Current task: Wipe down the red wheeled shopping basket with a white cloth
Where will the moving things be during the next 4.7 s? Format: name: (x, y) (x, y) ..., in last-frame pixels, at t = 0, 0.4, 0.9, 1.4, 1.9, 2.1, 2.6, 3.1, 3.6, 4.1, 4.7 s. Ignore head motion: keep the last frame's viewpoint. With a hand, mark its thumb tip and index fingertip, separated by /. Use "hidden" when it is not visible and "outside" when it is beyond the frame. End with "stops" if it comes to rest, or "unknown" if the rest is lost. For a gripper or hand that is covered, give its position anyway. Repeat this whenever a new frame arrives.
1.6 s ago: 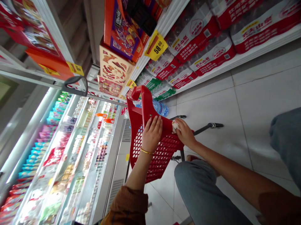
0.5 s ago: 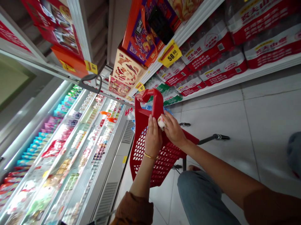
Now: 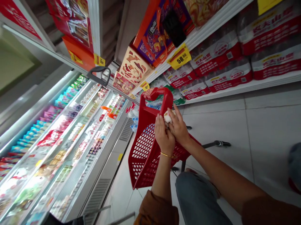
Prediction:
red wheeled shopping basket: (153, 144) (148, 148) (150, 157) (148, 166) (147, 169) (146, 171) (145, 167) (144, 167) (143, 168) (145, 167) (146, 165)
white cloth: (167, 117) (177, 121) (184, 127) (190, 139) (193, 130) (192, 133) (190, 149) (200, 141) (206, 141) (195, 153) (207, 132)
left hand: (166, 127)/(162, 114) (172, 130)/(168, 117) (178, 138)/(174, 124) (183, 147)/(179, 134) (178, 149)/(180, 139) (176, 151)/(177, 142) (173, 159)/(174, 150) (172, 162)/(174, 154) (172, 162)/(173, 154) (178, 162)/(174, 146) (185, 159)/(176, 145)
right hand: (169, 121)/(168, 108) (179, 123)/(178, 110) (184, 130)/(189, 114) (189, 143)/(186, 133) (197, 132)/(180, 124) (195, 137)/(178, 129) (182, 160)/(167, 158) (194, 154)/(175, 155) (194, 153)/(177, 148) (193, 162)/(172, 160) (195, 149)/(182, 140)

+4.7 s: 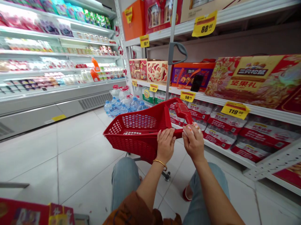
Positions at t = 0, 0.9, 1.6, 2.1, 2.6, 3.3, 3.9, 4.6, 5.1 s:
white cloth: (196, 129) (192, 132) (194, 132) (186, 137) (178, 142) (183, 131) (181, 138) (178, 142) (183, 134)
left hand: (174, 137)/(175, 129) (173, 137)/(174, 132) (171, 137)/(174, 132) (165, 139)/(166, 134) (171, 140)/(174, 132) (172, 141)/(174, 137) stops
right hand: (184, 134)/(183, 127) (179, 138)/(177, 132) (192, 129)/(189, 127) (184, 135)/(181, 131) (176, 142)/(174, 136) (183, 132)/(178, 128) (180, 138)/(177, 132) (178, 141)/(175, 135) (182, 132)/(179, 129)

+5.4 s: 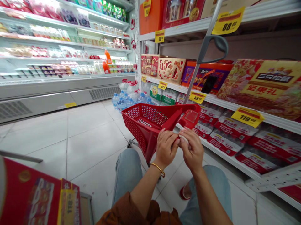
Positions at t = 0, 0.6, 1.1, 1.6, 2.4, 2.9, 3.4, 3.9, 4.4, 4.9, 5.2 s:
red wheeled shopping basket: (154, 124) (154, 124) (154, 123) (159, 122) (160, 122) stops
white cloth: (183, 139) (186, 135) (186, 130) (177, 133) (182, 129) (186, 128) (173, 135) (181, 130) (182, 131) (172, 135) (178, 132)
left hand: (178, 140)/(180, 138) (174, 140)/(176, 138) (168, 140)/(170, 138) (164, 138)/(166, 132) (172, 139)/(171, 131) (171, 139)/(171, 131) (169, 140)/(170, 132) stops
right hand: (183, 139)/(180, 133) (185, 134)/(181, 131) (184, 129)/(181, 126) (175, 132)/(172, 128) (181, 128)/(178, 125) (185, 127)/(182, 124) (171, 135)/(168, 131) (180, 128)/(178, 125) (180, 130)/(177, 125) (172, 135)/(168, 130) (176, 131)/(174, 126)

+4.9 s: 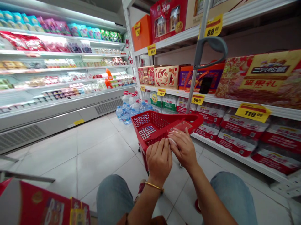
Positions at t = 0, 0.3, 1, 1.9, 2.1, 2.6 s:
white cloth: (172, 142) (177, 138) (174, 140) (184, 132) (181, 132) (173, 136)
left hand: (168, 148)/(169, 140) (169, 147)/(169, 139) (168, 148)/(168, 140) (161, 147)/(163, 140) (157, 146)/(159, 140) (160, 142)/(161, 132)
right hand: (171, 142)/(167, 137) (175, 137)/(172, 133) (172, 139)/(170, 136) (181, 130)/(179, 128) (179, 131)/(177, 129) (171, 135)/(170, 132)

